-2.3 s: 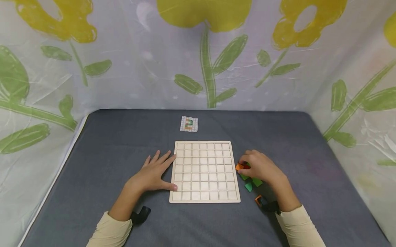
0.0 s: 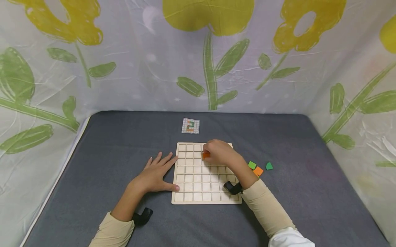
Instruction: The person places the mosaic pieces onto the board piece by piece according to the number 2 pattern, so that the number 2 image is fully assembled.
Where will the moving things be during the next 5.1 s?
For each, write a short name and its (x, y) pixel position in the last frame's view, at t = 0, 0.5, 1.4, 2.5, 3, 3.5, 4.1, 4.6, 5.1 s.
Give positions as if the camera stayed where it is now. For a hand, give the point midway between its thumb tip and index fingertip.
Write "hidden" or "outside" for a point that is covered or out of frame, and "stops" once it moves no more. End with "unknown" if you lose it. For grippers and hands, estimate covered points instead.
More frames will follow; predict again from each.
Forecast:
orange square tile: (205, 155) (201, 154) stops
light green square tile: (252, 165) (252, 165) (252, 165) (250, 164) (247, 157) (240, 154) (228, 154) (220, 155) (212, 153)
right hand: (204, 158) (198, 157) (197, 159) (248, 166) (245, 156) (238, 151) (227, 151) (219, 152) (211, 151)

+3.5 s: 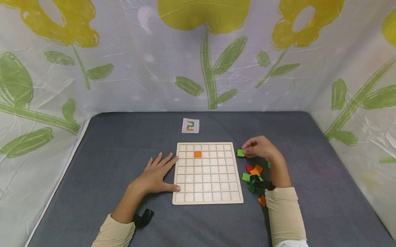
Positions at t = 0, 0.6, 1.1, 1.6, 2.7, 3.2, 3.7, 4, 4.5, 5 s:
light green square tile: (241, 153) (229, 153) (220, 155) (212, 153) (205, 154) stops
dark green quarter-circle tile: (269, 165) (269, 165) (269, 165) (269, 165) (269, 165) (269, 165) (269, 165) (269, 163) (256, 156) (256, 154)
right hand: (239, 151) (227, 150) (219, 152) (211, 150) (204, 152) (206, 157) (259, 161) (262, 162) (252, 157) (253, 153)

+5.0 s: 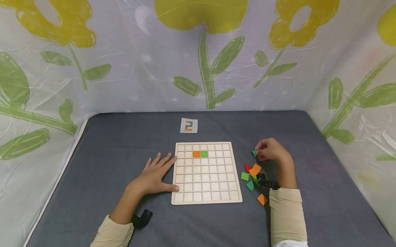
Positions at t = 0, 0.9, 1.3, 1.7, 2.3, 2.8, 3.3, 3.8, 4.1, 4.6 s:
dark green quarter-circle tile: (254, 153) (244, 151) (242, 149) (236, 149) (226, 149) (218, 151) (213, 152) stops
right hand: (252, 152) (243, 149) (240, 148) (234, 148) (226, 148) (218, 149) (213, 150) (212, 151) (208, 152) (212, 155)

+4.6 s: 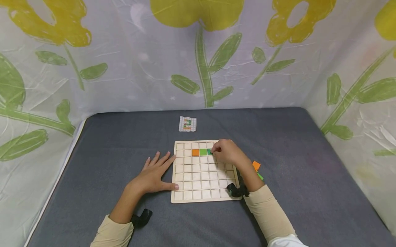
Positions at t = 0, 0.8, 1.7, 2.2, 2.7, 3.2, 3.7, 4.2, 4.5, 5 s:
light green square tile: hidden hidden (250, 168) (250, 168) (250, 168) (250, 168) (249, 170) (247, 165) (241, 164) (233, 163)
orange square tile: (256, 165) (251, 162) (248, 156) stops
orange square tile: hidden (251, 168) (253, 158) (250, 158) (251, 157) (251, 163) stops
right hand: (210, 153) (248, 174) (249, 160) (243, 159) (244, 159) (245, 167) (246, 171) (244, 164) (238, 162) (230, 160)

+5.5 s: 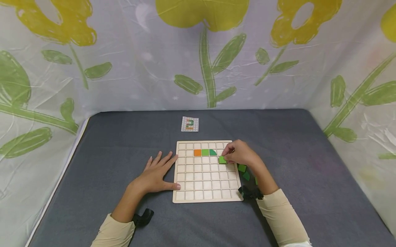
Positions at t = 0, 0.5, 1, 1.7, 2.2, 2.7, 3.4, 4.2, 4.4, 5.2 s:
light green square tile: (222, 160) (214, 158) stops
dark green quarter-circle tile: (246, 176) (246, 176) (246, 176) (246, 176) (245, 174) (245, 173) (243, 173) (235, 169) (231, 168) (220, 166)
right hand: (220, 157) (213, 156) (212, 162) (246, 175) (247, 174) (244, 174) (240, 174) (234, 167) (230, 166) (219, 164)

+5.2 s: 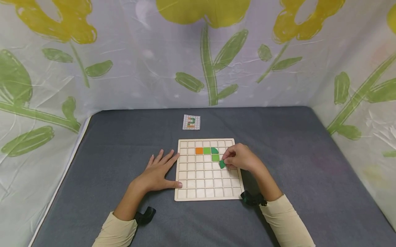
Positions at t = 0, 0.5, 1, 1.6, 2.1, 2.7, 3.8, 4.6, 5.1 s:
light green square tile: (244, 166) (244, 166) (244, 166) (243, 165) (242, 164) (241, 160) (229, 158) (208, 164) (207, 166)
red quarter-circle tile: (244, 160) (244, 160) (244, 160) (243, 159) (242, 158) (242, 152) stops
right hand: (221, 162) (215, 164) (213, 169) (232, 168) (241, 165) (239, 159) (227, 155) (206, 162) (207, 164)

